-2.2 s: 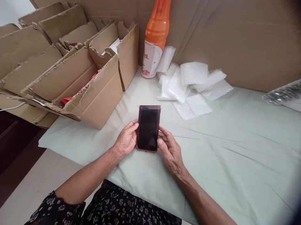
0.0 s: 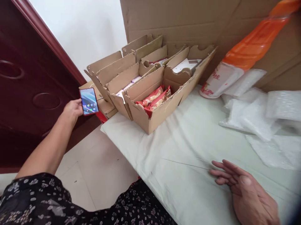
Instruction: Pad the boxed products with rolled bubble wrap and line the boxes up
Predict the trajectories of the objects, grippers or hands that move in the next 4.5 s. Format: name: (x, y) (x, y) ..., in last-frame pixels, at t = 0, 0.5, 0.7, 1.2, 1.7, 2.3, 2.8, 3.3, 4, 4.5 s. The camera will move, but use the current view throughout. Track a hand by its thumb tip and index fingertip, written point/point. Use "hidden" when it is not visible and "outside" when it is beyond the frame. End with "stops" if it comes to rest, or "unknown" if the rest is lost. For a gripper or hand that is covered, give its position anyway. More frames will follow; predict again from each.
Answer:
bubble wrap strip: hidden hidden hidden (296, 145) (223, 194) (271, 223) (263, 224) (238, 207) (241, 222) (239, 218)
right hand: (239, 172)/(224, 162) (242, 177)/(221, 166) (237, 183)/(219, 172) (274, 153)/(262, 140) outside/(269, 211) unknown

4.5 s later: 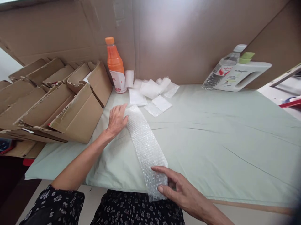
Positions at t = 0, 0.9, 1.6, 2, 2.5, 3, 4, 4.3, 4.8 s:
bubble wrap strip: (147, 150) (138, 138) (139, 146) (138, 154) stops
cardboard box with red snack packets: (68, 116) (68, 116) (68, 116) (65, 115) (109, 110) (154, 86) stops
left hand: (126, 116)/(127, 106) (127, 152)/(130, 141) (132, 169)/(133, 167) (87, 162)/(83, 152) (107, 145)/(100, 134) (142, 105)/(138, 95) (136, 102)/(136, 99) (124, 142)/(128, 138) (127, 169)/(129, 155)
right hand: (157, 185)/(150, 168) (145, 150)/(145, 135) (131, 135)/(128, 131) (84, 99)/(81, 99) (131, 107)/(132, 110) (168, 83)/(165, 86) (167, 83)/(167, 73) (157, 131)/(153, 130) (145, 158)/(145, 160)

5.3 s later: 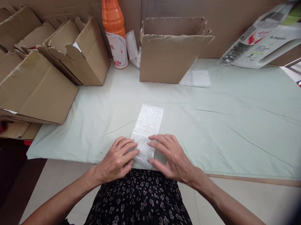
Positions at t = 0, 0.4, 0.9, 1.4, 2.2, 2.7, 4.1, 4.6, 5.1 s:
bubble wrap strip: (147, 136) (148, 133) (148, 130) (149, 131) (149, 135) (153, 142) hidden hidden (170, 112)
cardboard box with red snack packets: (170, 52) (170, 52) (170, 52) (170, 52) (170, 52) (170, 52) (162, 107) (163, 107) (273, 67)
left hand: (131, 157)/(140, 152) (132, 154)/(141, 148) (138, 141)/(141, 134) (139, 137)/(143, 130) (135, 136)/(133, 123) (148, 138)/(147, 120) (130, 123)/(143, 123) (132, 123)/(143, 123) (124, 126)/(116, 108)
right hand: (148, 158)/(147, 145) (150, 155)/(144, 150) (152, 153)/(148, 147) (154, 149)/(151, 142) (158, 142)/(154, 136) (161, 147)/(153, 146) unknown

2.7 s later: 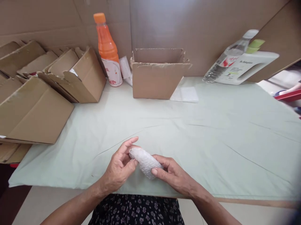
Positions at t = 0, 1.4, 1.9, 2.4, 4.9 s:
bubble wrap strip: (145, 162) hidden hidden (160, 129) hidden
cardboard box with red snack packets: (158, 75) (151, 124) (151, 123) (245, 88) (245, 88)
left hand: (138, 158)/(138, 139) (118, 146)/(129, 146) (119, 146)/(129, 147) (115, 145)/(107, 127) (154, 152)/(159, 146)

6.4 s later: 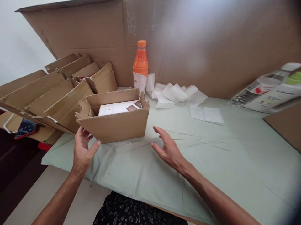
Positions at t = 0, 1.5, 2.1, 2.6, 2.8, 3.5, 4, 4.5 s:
cardboard box with white product carton: (117, 116) (158, 114) (155, 116) (157, 108) stops
bubble wrap strip: hidden hidden (203, 144) (203, 144) (197, 143) (203, 173) (214, 188) (197, 178)
left hand: (101, 140)/(87, 125) (137, 134)/(133, 126) (132, 133)/(129, 127) (136, 132)/(131, 122) (136, 132)/(131, 122) (147, 150)/(149, 145) (168, 154)/(170, 157) (155, 170)/(158, 162)
right hand: (153, 142)/(152, 127) (197, 120)/(192, 118) (203, 147)/(200, 139) (175, 126)/(173, 123) (184, 136)/(183, 129) (207, 168)/(206, 157) (217, 183)/(211, 171) (212, 165)/(208, 157)

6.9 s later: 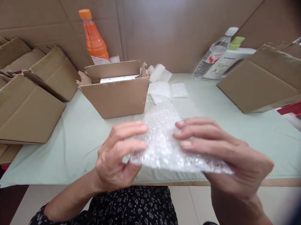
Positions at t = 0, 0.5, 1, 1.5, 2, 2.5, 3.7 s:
bubble wrap strip: (165, 142) (150, 148) (151, 146) (151, 145) (150, 147) (149, 143) (141, 155)
left hand: (140, 149)/(146, 144) (140, 162)/(145, 161) (141, 155)/(144, 157) (139, 149)/(145, 143) (141, 159)/(144, 153) (140, 147)/(140, 137) (135, 154)/(134, 136)
right hand: (186, 152)/(174, 145) (163, 167)/(159, 163) (156, 152)/(149, 152) (163, 161)/(160, 149) (156, 158)/(150, 153) (155, 151)/(152, 146) (141, 157)/(138, 149)

